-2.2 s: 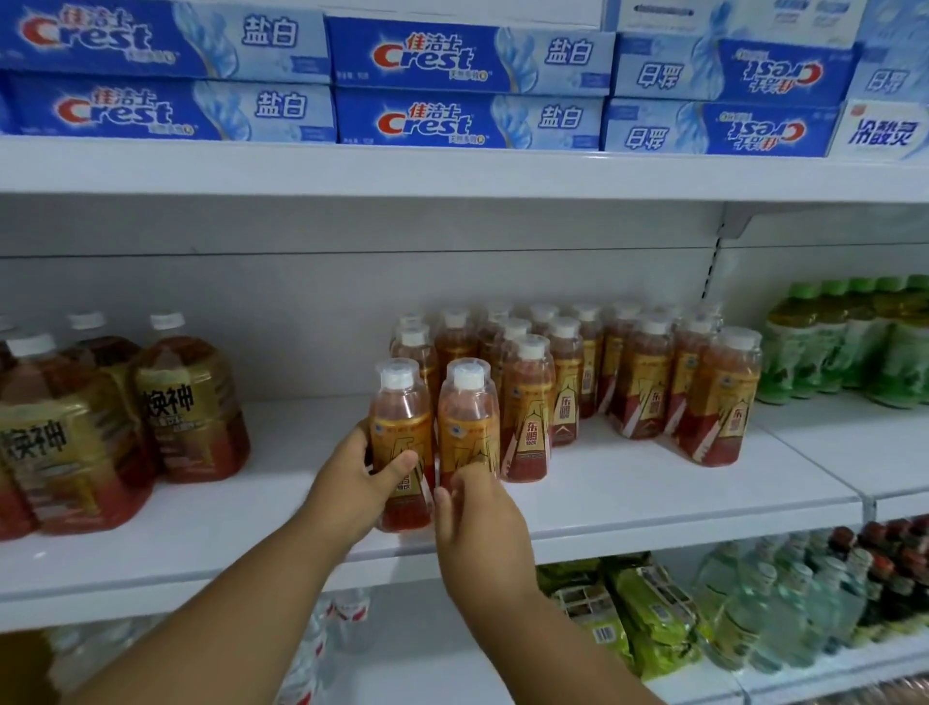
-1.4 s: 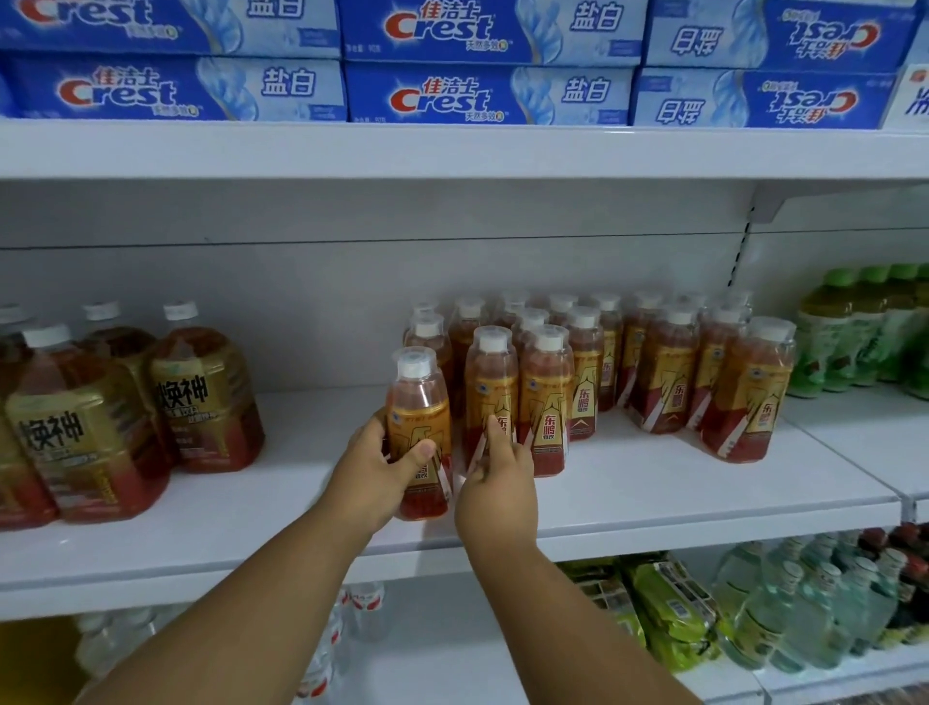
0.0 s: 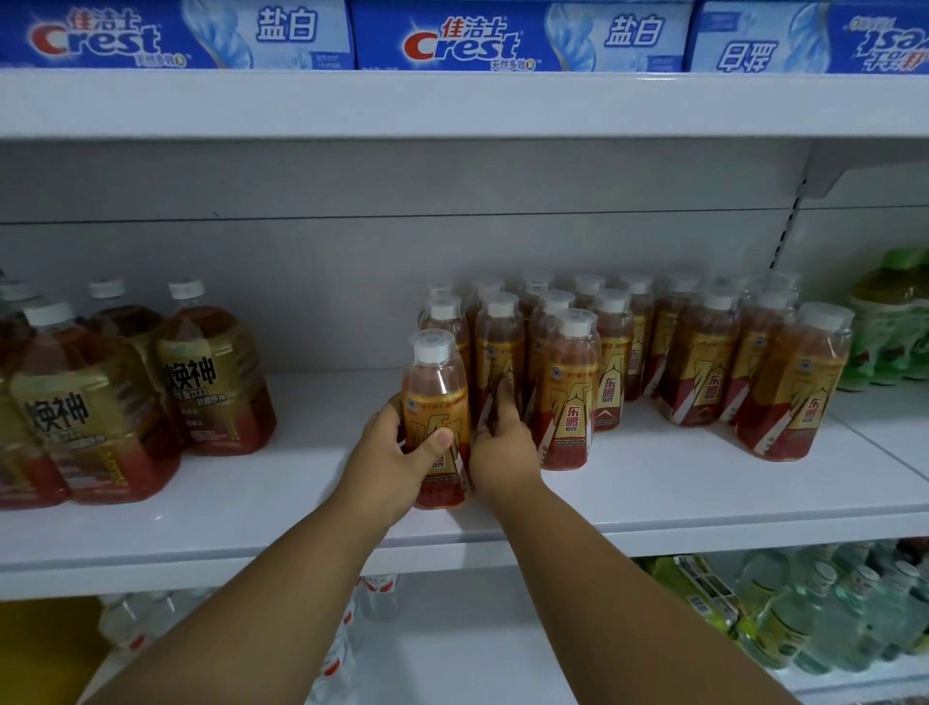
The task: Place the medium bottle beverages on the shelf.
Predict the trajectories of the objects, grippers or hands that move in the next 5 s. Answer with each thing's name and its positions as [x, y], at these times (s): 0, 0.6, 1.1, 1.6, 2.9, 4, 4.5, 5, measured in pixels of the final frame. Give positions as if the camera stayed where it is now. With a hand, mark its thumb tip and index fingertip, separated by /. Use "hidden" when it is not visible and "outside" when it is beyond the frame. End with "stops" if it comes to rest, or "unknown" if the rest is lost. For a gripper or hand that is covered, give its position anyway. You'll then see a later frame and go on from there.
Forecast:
gold and red energy drink bottle: [437, 422] [450, 406] [453, 397] [449, 394] [477, 430] stops
left hand: [448, 425]/[437, 391] [453, 437]/[435, 398] [449, 428]/[424, 395] [445, 425]/[422, 400] outside outside outside outside
right hand: [486, 423]/[507, 370] [467, 404]/[470, 399] [470, 401]/[475, 397] [463, 400]/[476, 388] outside outside outside outside

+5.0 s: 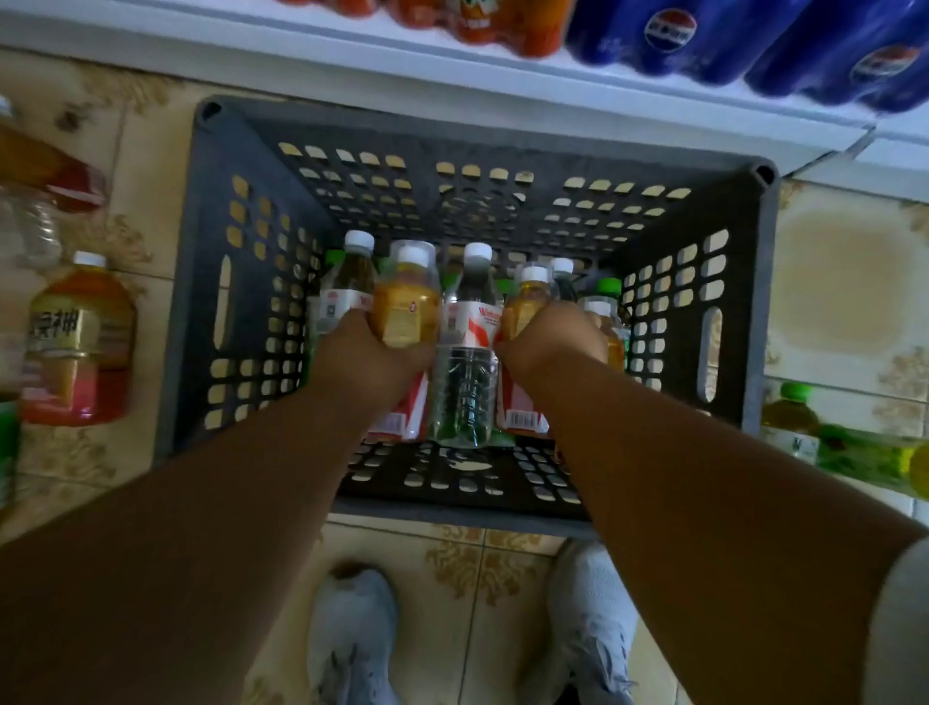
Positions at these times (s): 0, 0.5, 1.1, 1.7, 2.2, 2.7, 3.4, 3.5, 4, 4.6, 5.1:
gold and red energy drink bottle: [404, 342] [442, 361] [390, 365] hidden hidden hidden hidden hidden hidden hidden hidden
gold and red energy drink bottle: [527, 349] [530, 328] [524, 355] hidden hidden hidden hidden hidden hidden hidden hidden
left hand: [434, 346]/[400, 329] [457, 348]/[436, 325] [415, 305]/[418, 325] unknown
right hand: [508, 340]/[543, 315] [500, 323]/[548, 285] [495, 323]/[561, 284] unknown

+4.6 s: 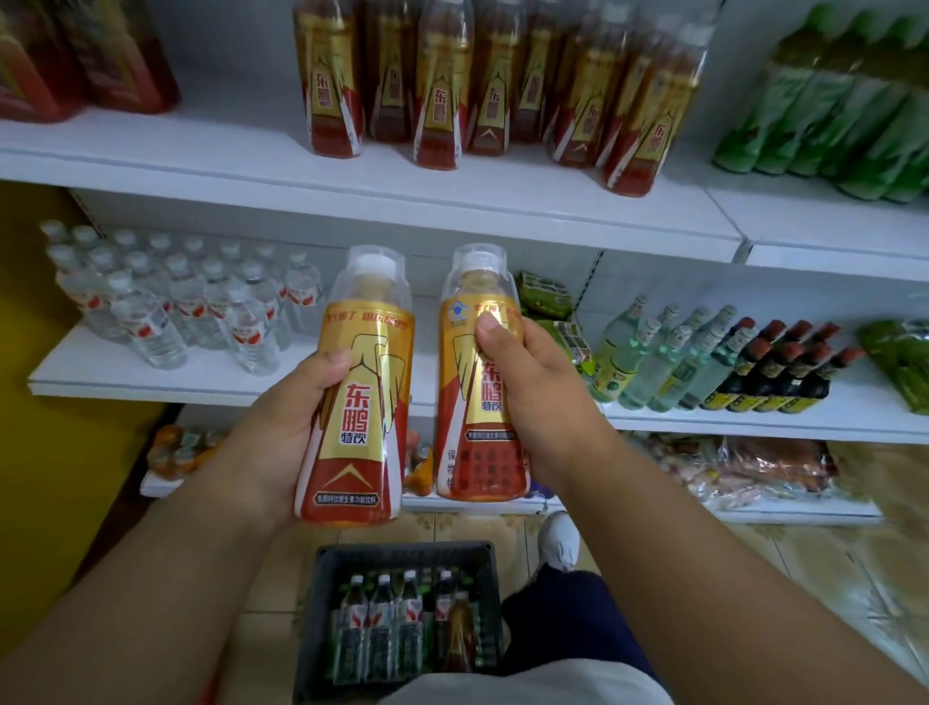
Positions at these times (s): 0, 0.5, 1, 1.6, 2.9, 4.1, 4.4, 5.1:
gold and red energy drink bottle: [359, 390] [411, 286] [402, 200] [426, 208] [429, 240] [414, 171] [386, 94] [386, 76]
gold and red energy drink bottle: [480, 378] [499, 261] [517, 154] [525, 142] [504, 98] [497, 108] stops
left hand: [361, 365]/[397, 374] [411, 248]/[424, 266] [396, 191]/[422, 195] [417, 192]/[443, 186] [426, 222]/[438, 220] [427, 160]/[408, 133] [380, 110]/[350, 81] [400, 128]/[356, 105]
right hand: [479, 318]/[469, 329] [497, 202]/[486, 212] [520, 91]/[507, 103] [520, 93]/[529, 80] [496, 118]/[519, 101] [371, 28]/[388, 54] outside outside

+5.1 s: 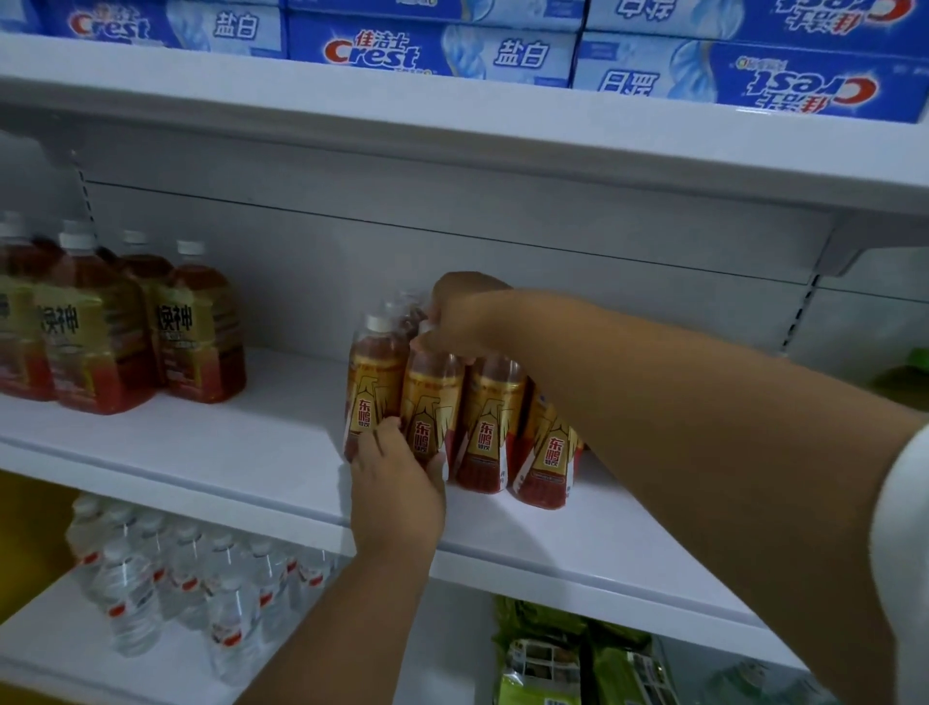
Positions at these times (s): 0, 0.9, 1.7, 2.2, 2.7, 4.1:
left hand: [438, 452]/[395, 427] [445, 464]/[397, 426] [445, 454]/[395, 415] [445, 455]/[396, 417] [444, 462]/[396, 425] [486, 509]/[489, 487]
right hand: [413, 342]/[447, 347] [555, 305]/[569, 326] [445, 303]/[453, 302] [444, 306]/[452, 302] [564, 291]/[568, 310] [547, 456]/[569, 452]

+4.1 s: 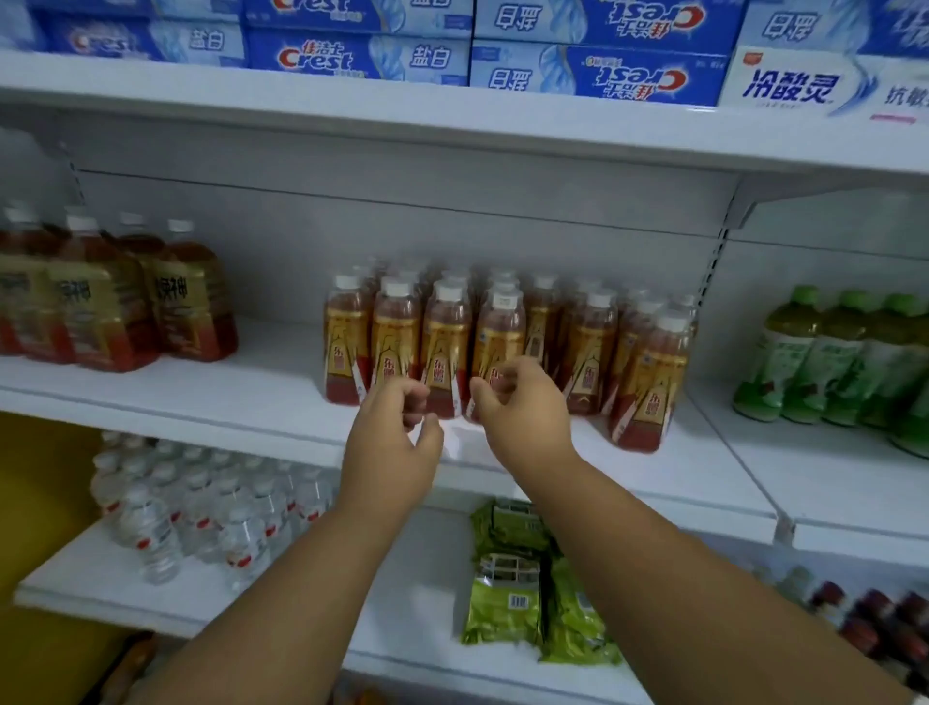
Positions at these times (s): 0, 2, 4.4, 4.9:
gold and red energy drink bottle: hidden outside [468, 511] [546, 440]
left hand: [429, 416]/[428, 397] outside unknown
right hand: [476, 375]/[495, 374] outside [543, 447]/[468, 462] [607, 390]/[540, 416]

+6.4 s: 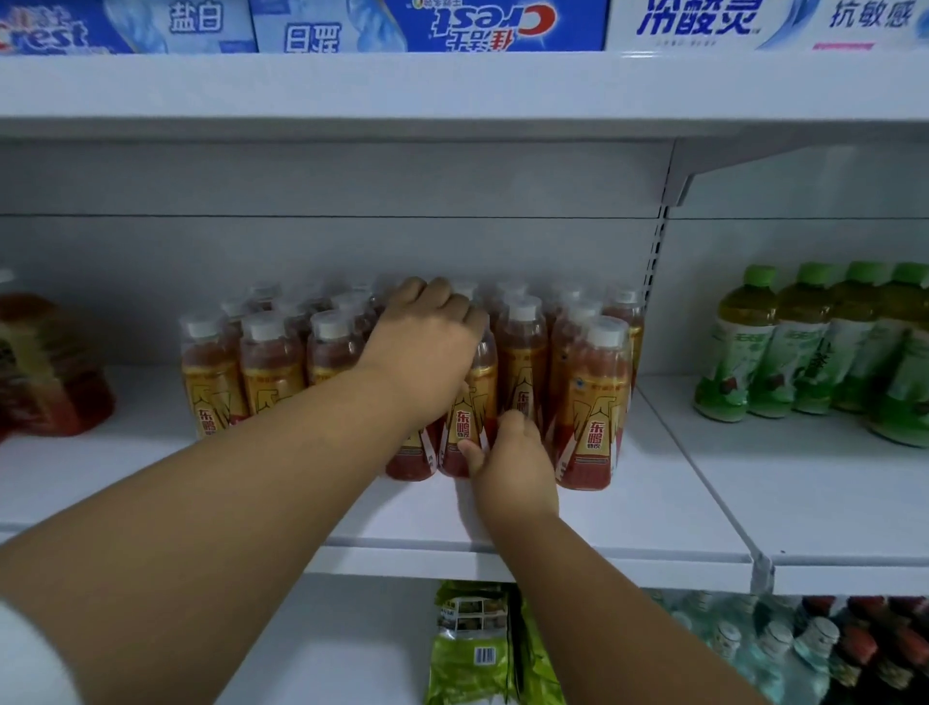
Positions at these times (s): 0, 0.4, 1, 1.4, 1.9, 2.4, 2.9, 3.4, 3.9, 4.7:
gold and red energy drink bottle: [469, 395] [468, 384] [469, 377] [471, 378] [466, 352] [463, 365] [460, 367] [464, 364] [471, 389] [471, 389]
left hand: [460, 381]/[463, 312] [452, 346]/[457, 303] [450, 328]/[467, 298] [455, 328]/[467, 297] [479, 402]/[475, 355] [452, 482]/[460, 436] [478, 463]/[464, 416] [512, 448]/[485, 396] [454, 470]/[452, 425] outside
right hand: [465, 435]/[495, 423] [466, 427]/[490, 417] [466, 442]/[461, 432] [459, 442]/[457, 430] [442, 450]/[442, 432] [476, 421]/[466, 389] [468, 312]/[462, 278] [472, 305]/[463, 305] [447, 330]/[455, 345] outside

